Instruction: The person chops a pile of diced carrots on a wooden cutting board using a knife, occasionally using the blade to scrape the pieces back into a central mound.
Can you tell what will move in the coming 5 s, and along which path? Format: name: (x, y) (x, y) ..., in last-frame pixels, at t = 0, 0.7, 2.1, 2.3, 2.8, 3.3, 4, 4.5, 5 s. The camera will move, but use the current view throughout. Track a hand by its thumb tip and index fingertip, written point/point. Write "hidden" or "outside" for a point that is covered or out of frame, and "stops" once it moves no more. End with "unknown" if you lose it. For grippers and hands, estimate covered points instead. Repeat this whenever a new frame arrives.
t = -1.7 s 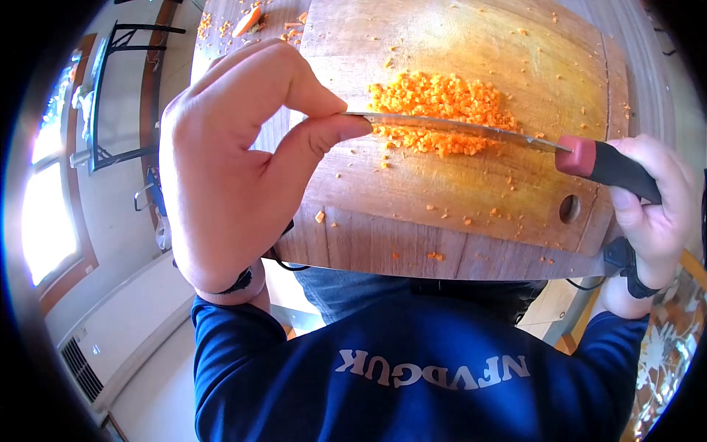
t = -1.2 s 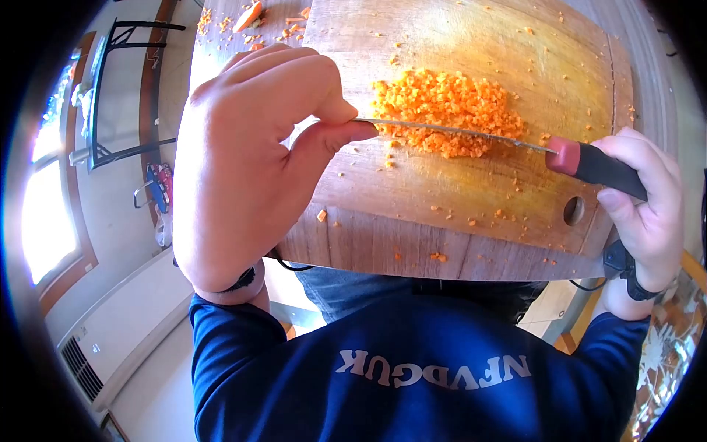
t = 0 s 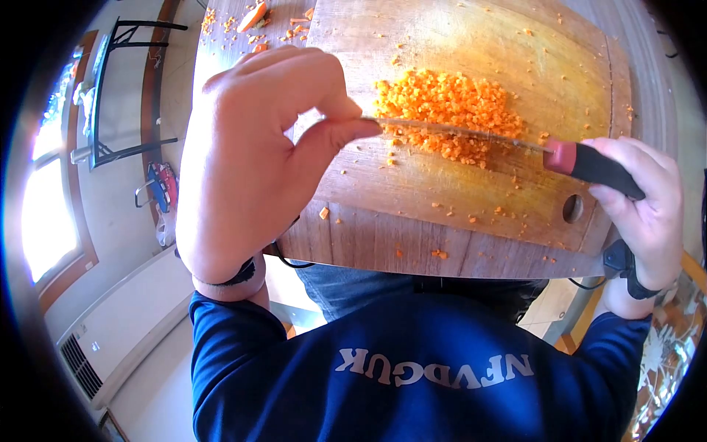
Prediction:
knife with red and black handle: (503, 139) (498, 148) (494, 155) (491, 158) (493, 163) (495, 158) (495, 161) (492, 178) (494, 183)
left hand: (349, 131)/(332, 116) (342, 136)/(328, 123) (338, 150)/(317, 134) (338, 154)/(318, 135) (334, 160)/(315, 143) (332, 157)/(309, 136) (337, 162)/(312, 142) (342, 181)/(325, 163) (339, 188)/(318, 173)
right hand: (591, 186)/(592, 148) (590, 196)/(590, 155) (589, 201)/(589, 160) (580, 202)/(580, 162) (589, 206)/(591, 163) (591, 203)/(595, 157) (587, 206)/(588, 160) (578, 214)/(580, 167) (584, 224)/(587, 177)

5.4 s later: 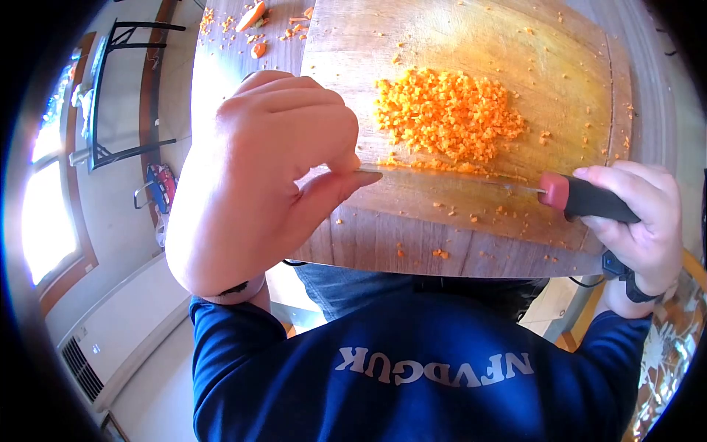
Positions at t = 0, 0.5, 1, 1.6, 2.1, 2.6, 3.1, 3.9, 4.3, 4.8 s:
knife with red and black handle: (498, 182) (504, 177) (499, 137) (511, 77) (510, 102) (511, 104) (508, 101) (509, 108) (510, 111) (514, 107)
pile of diced carrots: (446, 114) (446, 114) (447, 99) (445, 97) (449, 109) stops
left hand: (352, 181)/(328, 168) (354, 178)/(329, 157) (353, 126)/(332, 111) (329, 63)/(327, 52) (334, 90)/(332, 81) (344, 88)/(339, 79) (347, 83)/(339, 77) (344, 93)/(339, 86) (344, 97)/(337, 87) (339, 90)/(327, 83)
right hand: (581, 212)/(583, 174) (596, 217)/(597, 175) (587, 182)/(592, 139) (609, 157)/(616, 105) (601, 154)/(602, 113) (603, 162)/(610, 116) (597, 159)/(601, 113) (595, 167)/(601, 120) (593, 160)/(598, 121) (614, 190)/(627, 137)

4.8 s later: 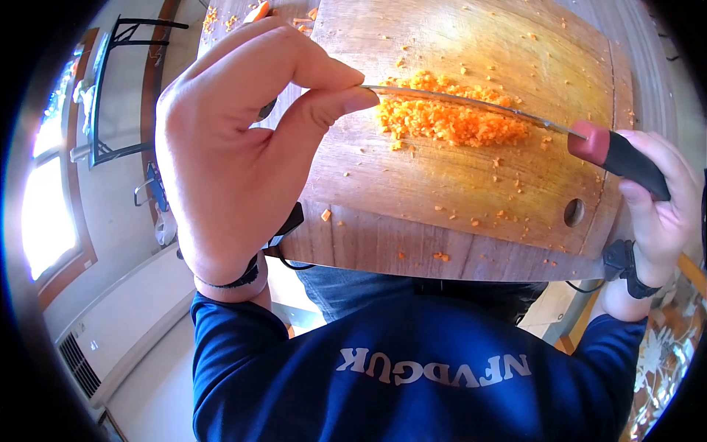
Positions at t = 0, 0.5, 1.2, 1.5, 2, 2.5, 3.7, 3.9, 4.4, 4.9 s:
knife with red and black handle: (518, 115) (507, 121) (509, 118) (511, 130) (504, 135) (507, 123) (523, 105) (516, 109) (518, 109) (512, 109)
left hand: (346, 94)/(335, 87) (348, 104)/(334, 97) (351, 92)/(336, 87) (346, 108)/(329, 101) (347, 115)/(329, 106) (354, 96)/(341, 86) (346, 75)/(344, 62) (352, 88)/(351, 77) (357, 77)/(343, 70) (376, 60)/(342, 44)
right hand: (614, 197)/(628, 145) (592, 165)/(597, 130) (594, 177)/(607, 128) (599, 188)/(614, 143) (586, 180)/(589, 142) (591, 174)/(598, 117) (614, 158)/(623, 122) (603, 159)/(609, 119) (600, 160)/(608, 119) (595, 164)/(605, 120)

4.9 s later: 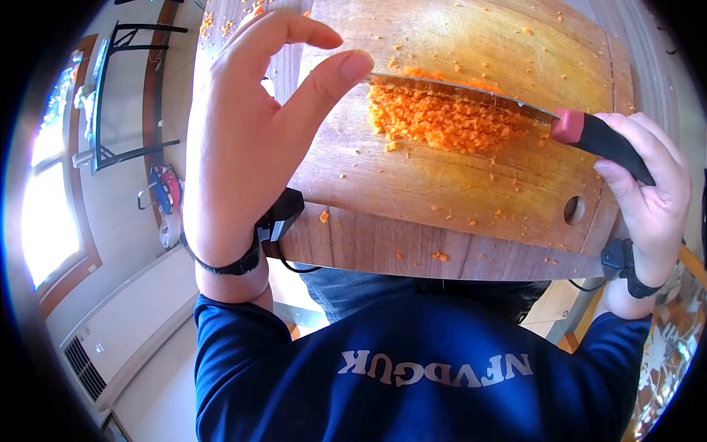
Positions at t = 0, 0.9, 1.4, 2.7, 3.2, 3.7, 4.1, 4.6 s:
knife with red and black handle: (508, 105) (507, 103) (510, 101) (523, 101) (518, 106) (515, 96) (513, 91) (518, 80)
left hand: (366, 60)/(332, 46) (356, 52)/(343, 28) (312, 80)/(354, 49) (344, 67)/(338, 60) (336, 75)/(335, 69) (326, 70)/(318, 66) (334, 62)/(324, 57) (318, 57)/(309, 49)
right hand: (595, 160)/(604, 114) (605, 169)/(610, 119) (603, 161)/(611, 111) (609, 155)/(620, 112) (615, 165)/(635, 125) (611, 155)/(625, 117) (601, 142)/(613, 119) (617, 142)/(629, 100)

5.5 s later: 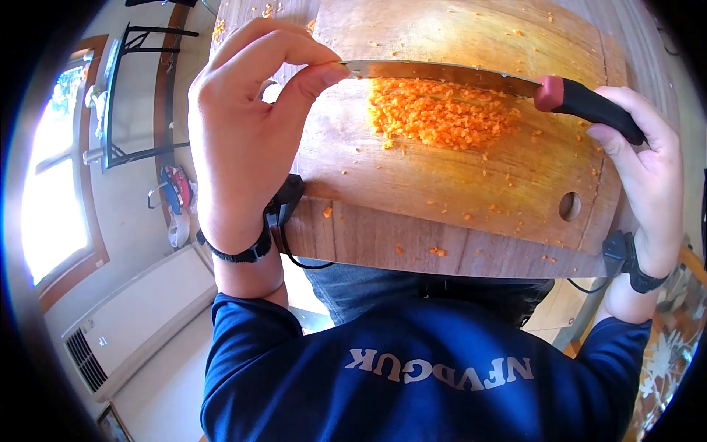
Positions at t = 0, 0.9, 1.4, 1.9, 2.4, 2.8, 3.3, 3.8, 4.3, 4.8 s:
knife with red and black handle: (495, 81) (491, 78) (489, 80) (491, 77) (490, 79) (489, 82) (488, 86) (490, 78) (486, 92) (487, 94)
left hand: (329, 66)/(319, 59) (324, 65)/(312, 63) (319, 76)/(311, 74) (322, 72)/(315, 64) (324, 72)/(315, 63) (331, 75)/(318, 66) (324, 81)/(311, 78) (320, 71)/(307, 65) (333, 90)/(315, 81) (330, 93)/(314, 87)
right hand: (590, 127)/(595, 100) (596, 123)/(601, 91) (597, 127)/(604, 86) (595, 116)/(601, 79) (600, 121)/(605, 83) (591, 123)/(595, 90) (603, 135)/(606, 88) (606, 121)/(610, 87) (593, 135)/(599, 98) (595, 137)/(600, 97)

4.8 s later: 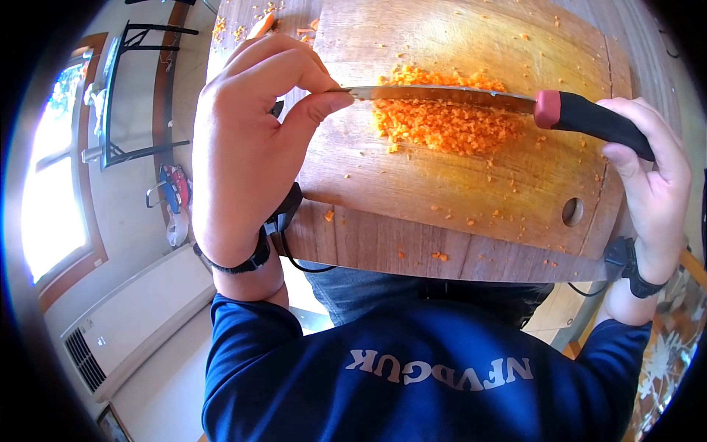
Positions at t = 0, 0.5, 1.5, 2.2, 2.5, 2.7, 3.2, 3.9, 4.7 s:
left hand: (335, 95)/(319, 89) (337, 87)/(317, 79) (338, 92)/(323, 80) (344, 101)/(327, 88) (345, 95)/(326, 85) (344, 91)/(321, 84) (341, 81)/(319, 81) (343, 85)/(324, 84) (346, 101)/(322, 104)
right hand: (601, 146)/(607, 105) (600, 141)/(604, 106) (597, 136)/(602, 101) (600, 156)/(604, 120) (600, 159)/(602, 114) (599, 156)/(605, 109) (617, 164)/(623, 112) (614, 150)/(621, 118) (617, 143)/(622, 106)

